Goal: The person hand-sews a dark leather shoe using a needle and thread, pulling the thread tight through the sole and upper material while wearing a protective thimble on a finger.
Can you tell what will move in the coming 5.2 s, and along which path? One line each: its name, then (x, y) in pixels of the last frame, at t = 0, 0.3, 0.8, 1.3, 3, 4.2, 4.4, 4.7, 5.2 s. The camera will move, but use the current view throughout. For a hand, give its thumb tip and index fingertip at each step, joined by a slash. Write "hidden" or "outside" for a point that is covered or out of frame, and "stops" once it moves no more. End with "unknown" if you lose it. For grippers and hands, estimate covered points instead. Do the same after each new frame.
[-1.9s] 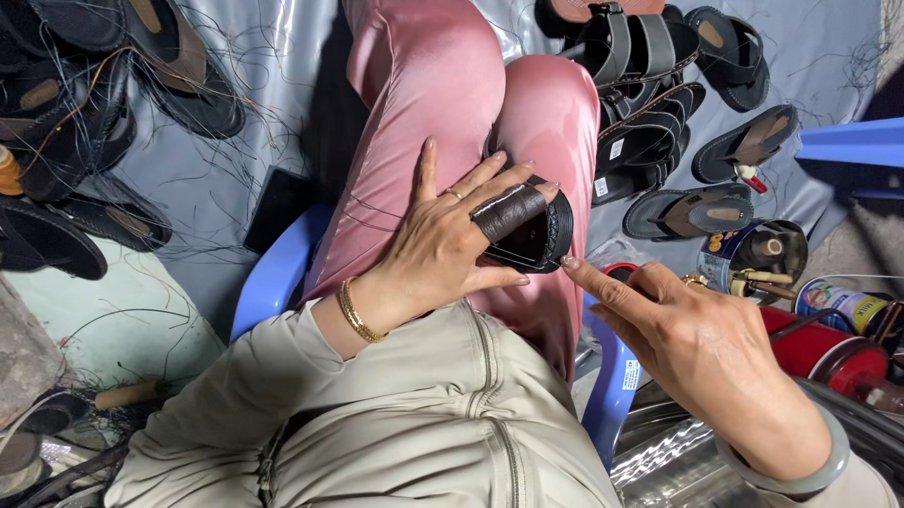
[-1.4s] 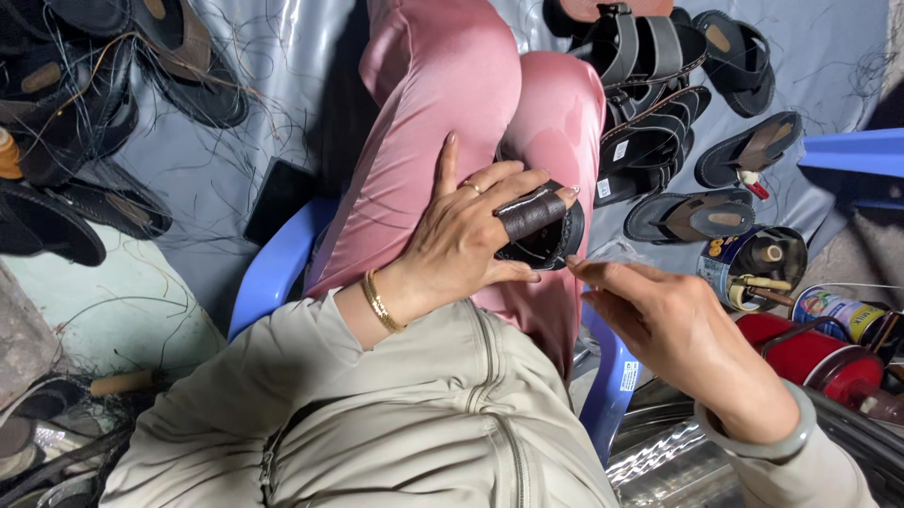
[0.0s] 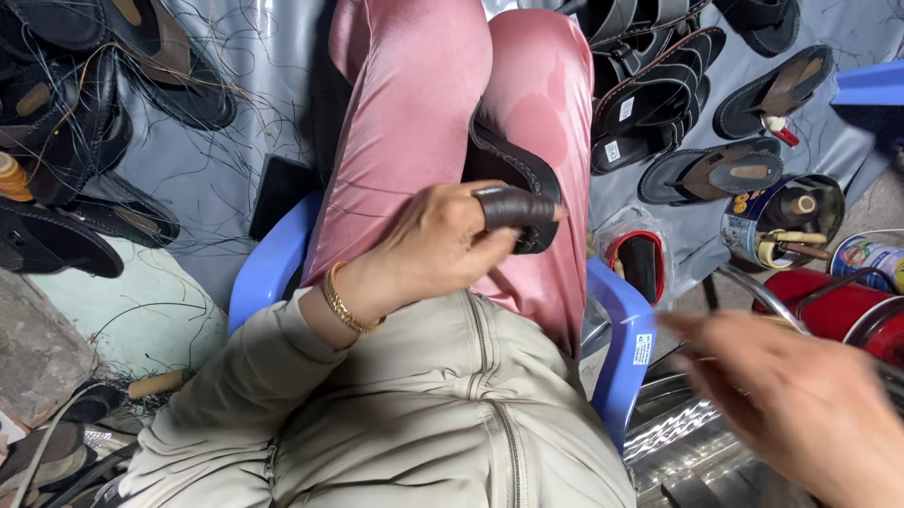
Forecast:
black leather sandal: (520, 181) (511, 193) (511, 193) (511, 193) (524, 223) (506, 190) stops
wooden-handled sewing awl: hidden (614, 305) (635, 294) (616, 290) hidden (611, 272) (588, 273) (633, 290) (593, 267)
dark sewing thread: (381, 192) (462, 189) (390, 157) (538, 242) (367, 182) (554, 246) (483, 211) (492, 226) (474, 219)
left hand: (512, 225)/(558, 211) (402, 140)/(417, 100) (483, 242)/(509, 199) (486, 229)/(495, 176) (531, 263)/(542, 183) (402, 175)/(414, 202) (409, 76)/(400, 132) (469, 165)/(471, 150) (71, 132)/(59, 138)
right hand: (681, 367)/(660, 322) (574, 328)/(593, 287) (600, 282)/(599, 292) (607, 249)/(591, 250) (846, 265)/(860, 245) (676, 212)/(646, 228) (635, 198)/(617, 223) (675, 224)/(661, 253) (669, 290)/(651, 238)

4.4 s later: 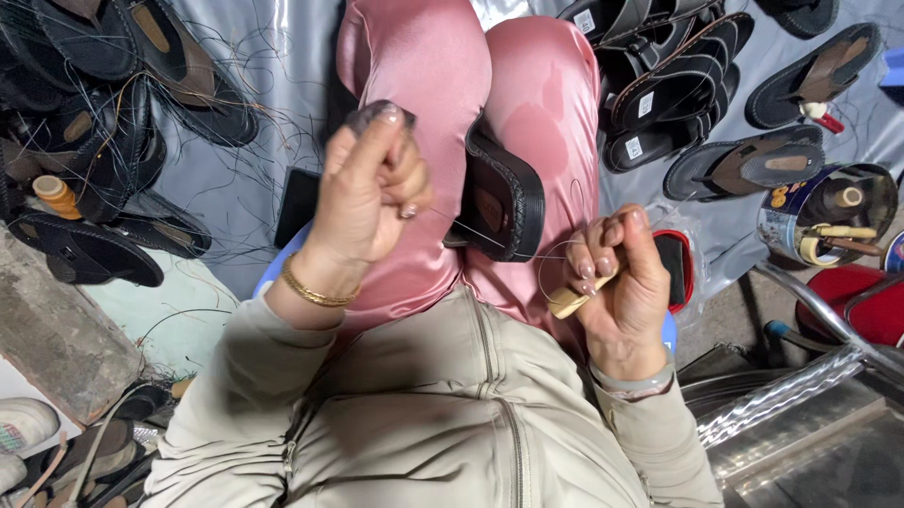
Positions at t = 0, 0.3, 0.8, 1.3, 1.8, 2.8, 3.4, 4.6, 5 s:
black leather sandal: (501, 200) (501, 200) (501, 200) (520, 224) (511, 217) (503, 195) (492, 207) stops
wooden-handled sewing awl: (585, 288) (626, 308) (585, 284) (548, 263) (552, 266) (745, 363) (603, 315) (608, 325) hidden
dark sewing thread: (473, 230) (478, 248) (479, 230) (339, 209) (339, 209) (358, 231) (404, 178) (452, 213) (417, 213)
left hand: (391, 106)/(386, 159) (448, 192)/(453, 175) (98, 169)/(89, 174) (512, 283)/(509, 183) (491, 263)/(485, 204) (515, 261)/(522, 227) (486, 278)/(517, 243) (210, 12)/(258, 55) (357, 205)/(350, 169)
right hand: (631, 211)/(614, 237) (667, 241)/(655, 270) (660, 310)/(639, 257) (592, 313)/(558, 251) (564, 293)/(562, 258) (756, 391)/(725, 314) (579, 290)/(570, 286) (653, 264)/(662, 302) (653, 272)/(650, 225)

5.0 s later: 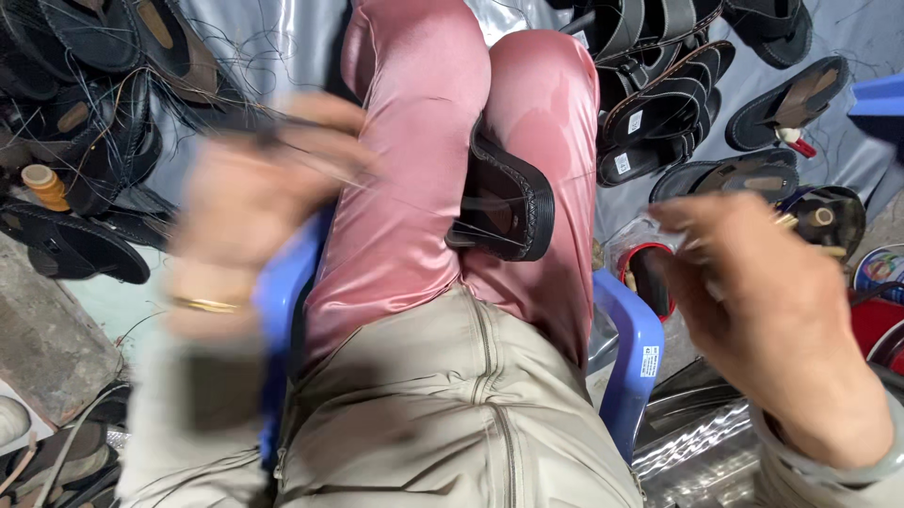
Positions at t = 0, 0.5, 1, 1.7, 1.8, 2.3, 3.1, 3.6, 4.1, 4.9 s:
black leather sandal: (506, 200) (506, 200) (517, 209) (517, 230) (502, 224) (505, 211) stops
wooden-handled sewing awl: hidden hidden hidden hidden hidden hidden (676, 377) (567, 329) (615, 317) (713, 292)
dark sewing thread: (424, 206) (493, 236) (356, 200) (356, 200) (356, 200) (372, 207) (481, 235) (453, 224) (488, 265) (449, 248)
left hand: (371, 190)/(365, 156) (487, 271)/(467, 201) (515, 262)/(523, 167) (510, 279)/(527, 193) (505, 288)/(517, 222) (492, 269)/(506, 243) (442, 209)/(409, 211) (552, 376)/(584, 362) (405, 260)/(401, 272) (535, 282)/(477, 273)
right hand: (657, 260)/(656, 214) (599, 283)/(557, 230) (600, 283)/(556, 223) (555, 281)/(550, 260) (534, 301)/(551, 289) (537, 292)/(545, 252) (642, 389)/(626, 378) (573, 330)/(524, 311) unknown

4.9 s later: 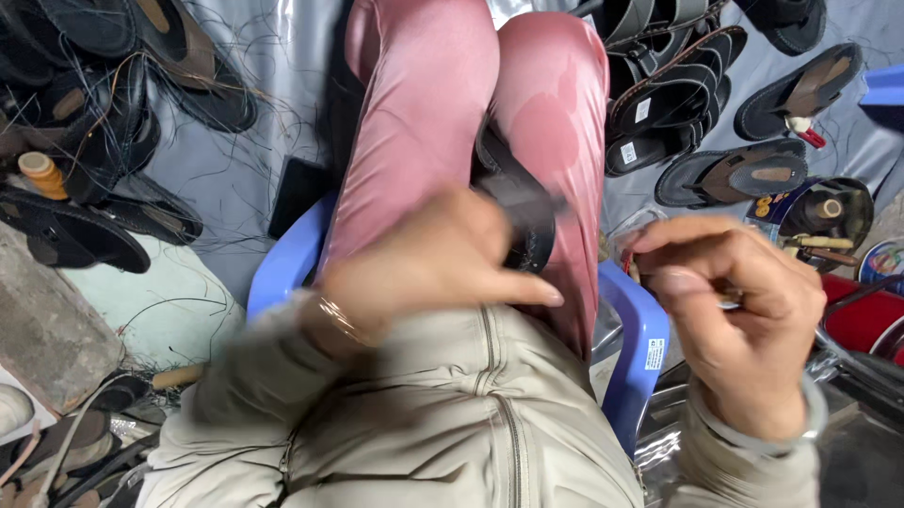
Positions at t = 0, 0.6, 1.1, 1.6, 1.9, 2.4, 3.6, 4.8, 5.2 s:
black leather sandal: (514, 190) (514, 190) (527, 224) (512, 205) (512, 205) (522, 193) (518, 210) (510, 195) (501, 180)
wooden-handled sewing awl: (723, 294) hidden hidden hidden (575, 277) (761, 366) hidden hidden (571, 233)
dark sewing thread: (452, 245) (425, 233) (506, 251) (373, 220) (370, 213) (578, 270) (493, 256) (412, 217) (491, 274)
left hand: (539, 281)/(481, 270) (336, 204)/(319, 177) (528, 278)/(545, 187) (489, 324)/(491, 271) (501, 255)/(482, 269) (533, 263)/(561, 224) (417, 279)/(412, 276) outside (434, 254)/(418, 230)
right hand: (663, 271)/(664, 285) (595, 310)/(558, 247) (627, 301)/(569, 246) (565, 285)/(586, 293) (564, 285)/(565, 236) (746, 372)/(718, 292) unknown

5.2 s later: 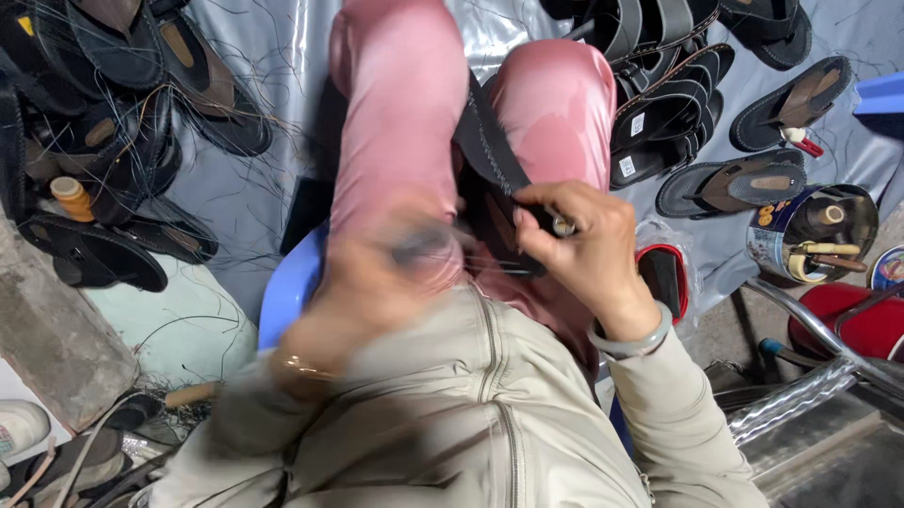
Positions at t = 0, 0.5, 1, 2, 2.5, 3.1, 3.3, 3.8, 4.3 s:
black leather sandal: (494, 176) (494, 201) (500, 198) stops
wooden-handled sewing awl: (562, 223) hidden hidden hidden hidden (652, 336) (591, 318) (594, 291) (596, 267)
dark sewing thread: (487, 264) (419, 243) (494, 260) (410, 231) (498, 289) (470, 222) (406, 188) (493, 256) (470, 207)
left hand: (433, 244)/(417, 222) (332, 213)/(313, 165) (514, 285)/(520, 199) (478, 315)/(480, 299) (497, 271)/(498, 223) (440, 185)/(420, 161) (460, 240)/(486, 214) (464, 258)/(473, 213) (328, 68)/(356, 49)
right hand: (519, 217)/(518, 202) (586, 310)/(554, 268) (589, 304)/(549, 266) (545, 281)/(535, 245) (536, 300)/(535, 246) (613, 361)/(616, 342) (541, 307)/(565, 280) (775, 265)/(792, 243) (573, 271)/(567, 269)

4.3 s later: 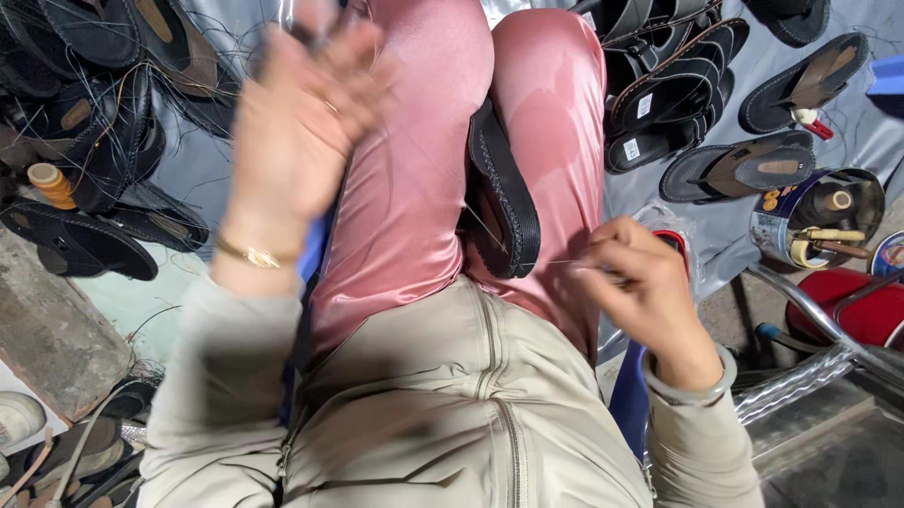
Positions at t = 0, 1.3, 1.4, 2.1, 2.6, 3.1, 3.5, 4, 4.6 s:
wooden-handled sewing awl: (599, 271) hidden hidden hidden hidden hidden (594, 304) stops
dark sewing thread: (466, 209) (491, 257) (491, 257) (376, 238) (499, 261) (490, 236) (398, 182) (499, 254) (425, 175)
left hand: (308, 58)/(340, 34) (513, 285)/(490, 216) (524, 279)/(497, 215) (494, 339)/(504, 298) (494, 285)/(524, 208) (458, 216)/(468, 206) (499, 284)/(528, 251) (405, 293)/(393, 258) (270, 2)/(310, 31)
right hand: (574, 275)/(568, 272) (609, 297)/(551, 248) (618, 299)/(555, 247) (552, 276)/(573, 286) (579, 292)/(548, 232) (648, 353)/(623, 344) (546, 297)/(541, 296) (827, 215)/(864, 180) (622, 244)/(634, 288)

